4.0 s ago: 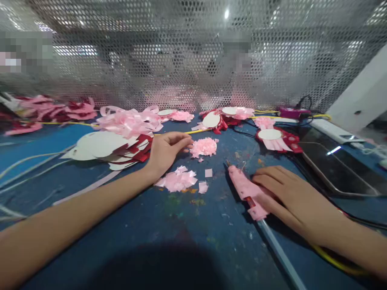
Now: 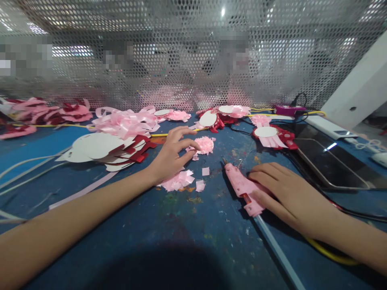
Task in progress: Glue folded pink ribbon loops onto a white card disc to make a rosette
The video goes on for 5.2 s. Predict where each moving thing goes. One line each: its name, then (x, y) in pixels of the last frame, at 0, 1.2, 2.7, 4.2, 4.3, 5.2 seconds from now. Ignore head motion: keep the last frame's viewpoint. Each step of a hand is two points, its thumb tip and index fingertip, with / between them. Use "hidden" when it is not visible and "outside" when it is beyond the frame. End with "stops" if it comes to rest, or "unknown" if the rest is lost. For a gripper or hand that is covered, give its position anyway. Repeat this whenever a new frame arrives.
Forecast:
pink hot glue gun: (244, 189) (271, 206) (271, 222) (268, 153) stops
small pink ribbon piece: (206, 172) (211, 169) (217, 174) (219, 181) (224, 191) (236, 211)
left hand: (195, 150)/(199, 151) (216, 172)/(210, 167) (217, 176)/(219, 175) (219, 181)/(220, 182) (225, 191)/(223, 193) (237, 216)/(237, 211)
right hand: (252, 193)/(247, 186) (269, 202)/(259, 189) (269, 198)/(264, 208) (278, 180)/(290, 183) (267, 193)/(275, 196) (247, 209)/(240, 215)

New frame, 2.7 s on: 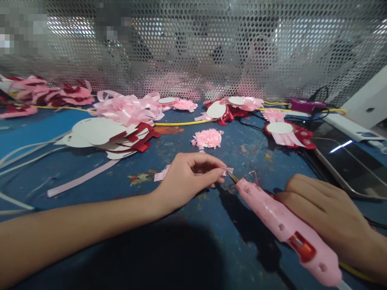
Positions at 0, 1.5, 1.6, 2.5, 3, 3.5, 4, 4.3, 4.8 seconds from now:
pink hot glue gun: (285, 228) (285, 151) stops
small pink ribbon piece: (227, 171) (230, 179) (236, 191) (249, 213) (250, 213) (250, 222) (247, 224) stops
left hand: (227, 173)/(229, 172) (230, 179)/(231, 180) (237, 190)/(235, 192) (249, 219)/(249, 214) (245, 212)/(249, 206) (243, 217)/(251, 219) (235, 218)/(250, 217) (234, 220)/(249, 222) (234, 218)/(248, 217)
right hand: (286, 202)/(278, 212) (300, 183)/(310, 187) (284, 196)/(290, 199) (262, 214)/(253, 219) (262, 215)/(256, 220) (263, 222)/(258, 229) (258, 223)/(258, 231) (256, 227)/(254, 233) (254, 223)/(254, 228)

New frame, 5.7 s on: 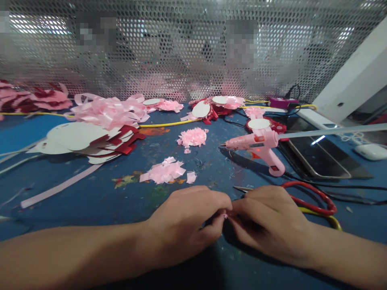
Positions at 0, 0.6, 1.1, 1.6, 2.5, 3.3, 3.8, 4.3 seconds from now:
small pink ribbon piece: (226, 215) (227, 208) (226, 209) (226, 211) (229, 201) (226, 197) (228, 199) (228, 204)
left hand: (220, 211)/(228, 216) (222, 212)/(228, 208) (217, 209)/(227, 209) (217, 211)/(227, 213) (225, 210)/(229, 204) (222, 199)/(223, 207) (228, 210)/(231, 202) (229, 210)/(227, 210)
right hand: (232, 214)/(235, 221) (235, 209)/(234, 212) (232, 211)/(231, 213) (231, 216)/(233, 219) (234, 204)/(236, 210) (234, 199)/(237, 202) (230, 204)/(233, 209) (230, 207)/(232, 212)

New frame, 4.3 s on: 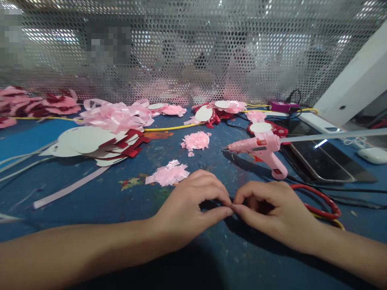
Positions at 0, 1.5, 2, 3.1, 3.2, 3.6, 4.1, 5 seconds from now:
small pink ribbon piece: (232, 205) (192, 138) hidden hidden hidden hidden hidden hidden
small pink ribbon piece: hidden hidden hidden hidden hidden (177, 177) (197, 173) (218, 154)
left hand: (234, 212)/(231, 211) (188, 141)/(193, 142) (195, 152)/(198, 132) (190, 149)/(187, 156) (195, 171)/(190, 169) (196, 181)/(196, 182) (202, 169)/(198, 172) (219, 153)/(217, 156)
right hand: (235, 209)/(237, 214) (234, 209)/(246, 222) (233, 210)/(247, 223) (229, 222)/(240, 226) (230, 222)/(240, 225) (246, 216)/(258, 218) (310, 190)/(315, 164) (260, 154)/(253, 154)

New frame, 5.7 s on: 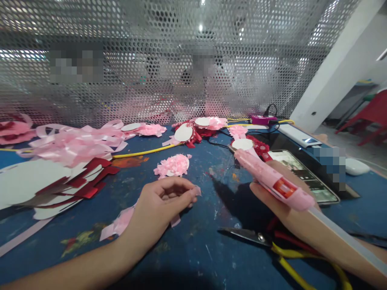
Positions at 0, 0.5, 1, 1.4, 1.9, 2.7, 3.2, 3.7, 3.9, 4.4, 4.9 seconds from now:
pink hot glue gun: (273, 180) (259, 204) (263, 241) (261, 242) (261, 239) (244, 203) (251, 177) (253, 180) stops
small pink ribbon piece: (197, 191) (197, 191) (197, 195) (199, 196) (200, 196) (200, 197) (202, 199) (211, 226) (217, 230) (214, 237) (215, 241)
left hand: (200, 192)/(195, 194) (199, 191)/(195, 194) (198, 196)/(197, 198) (201, 197)/(199, 200) (199, 199)/(199, 202) (201, 198)/(199, 201) (204, 201)/(201, 205) (206, 225)/(213, 228) (206, 231)/(217, 233) (207, 238)/(198, 215) (206, 240)/(202, 220)
right hand: (251, 186)/(254, 187) (249, 206)/(251, 205) (254, 225)/(250, 230) (253, 225)/(251, 231) (253, 224)/(260, 236) (244, 204)/(241, 195) (245, 184)/(263, 195) unknown

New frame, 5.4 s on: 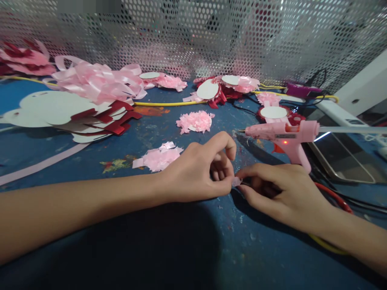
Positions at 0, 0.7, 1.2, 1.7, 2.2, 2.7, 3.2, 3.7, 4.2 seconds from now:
small pink ribbon piece: (236, 182) (241, 174) (244, 172) (243, 177) (242, 180) (240, 182) hidden hidden hidden
left hand: (233, 181)/(230, 164) (230, 174)/(237, 154) (238, 177)/(238, 154) (238, 180)/(241, 160) (234, 182)/(242, 170) (232, 183)/(240, 184) (245, 204)/(233, 214) (257, 211)/(226, 230) (253, 209)/(229, 226)
right hand: (242, 187)/(237, 185) (248, 177)/(248, 183) (249, 177)/(249, 183) (249, 182)/(250, 190) (247, 183)/(248, 186) (246, 181)/(244, 186) (250, 201)/(260, 218) (264, 211)/(262, 227) (261, 211)/(261, 228)

